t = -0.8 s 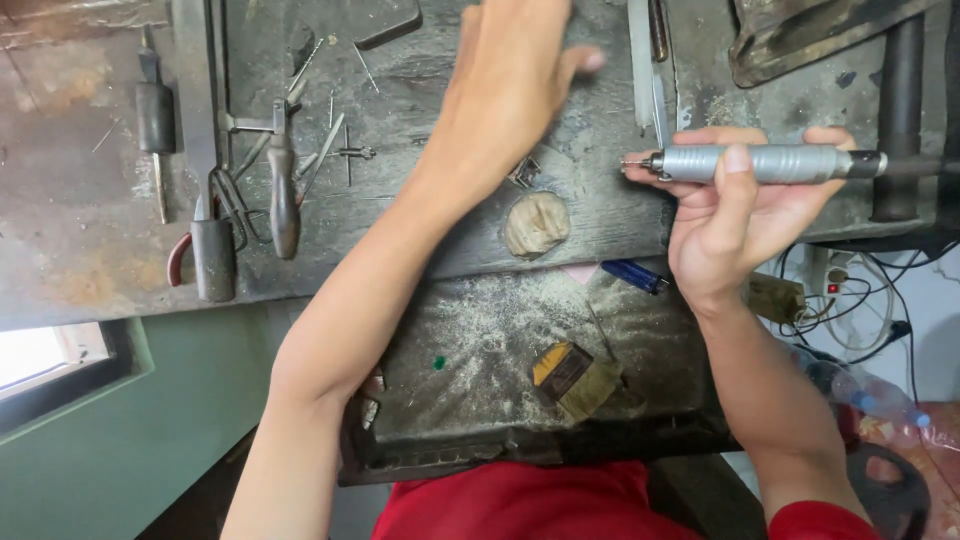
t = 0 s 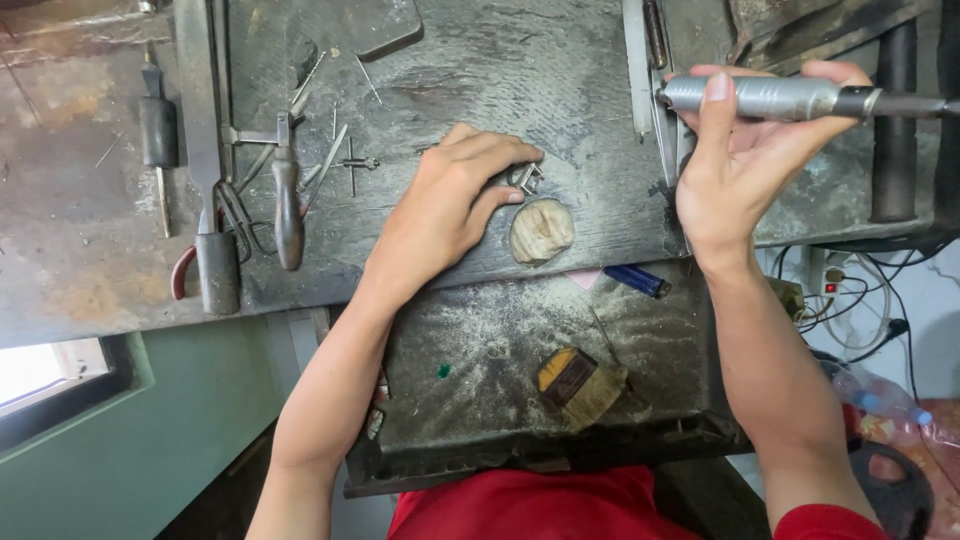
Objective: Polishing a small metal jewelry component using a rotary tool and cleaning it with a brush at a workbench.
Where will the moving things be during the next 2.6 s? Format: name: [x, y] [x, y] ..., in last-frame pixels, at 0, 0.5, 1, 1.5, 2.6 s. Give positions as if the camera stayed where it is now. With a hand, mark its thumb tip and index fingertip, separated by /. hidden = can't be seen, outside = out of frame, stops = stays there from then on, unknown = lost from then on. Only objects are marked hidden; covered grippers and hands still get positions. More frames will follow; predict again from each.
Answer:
silver rotary tool handpiece: [768, 98] [768, 148] [692, 199] [682, 201] [679, 200]
small square metal jewelry piece: [526, 177] [549, 196] stops
left hand: [526, 188]/[538, 155] [539, 201]/[565, 170] [547, 195]/[562, 167] [549, 201]/[546, 191] [545, 199]/[547, 188]
right hand: [729, 79]/[805, 71] [730, 131]/[808, 117] [640, 201]/[706, 184] [625, 199]/[697, 179] [622, 197]/[693, 184]

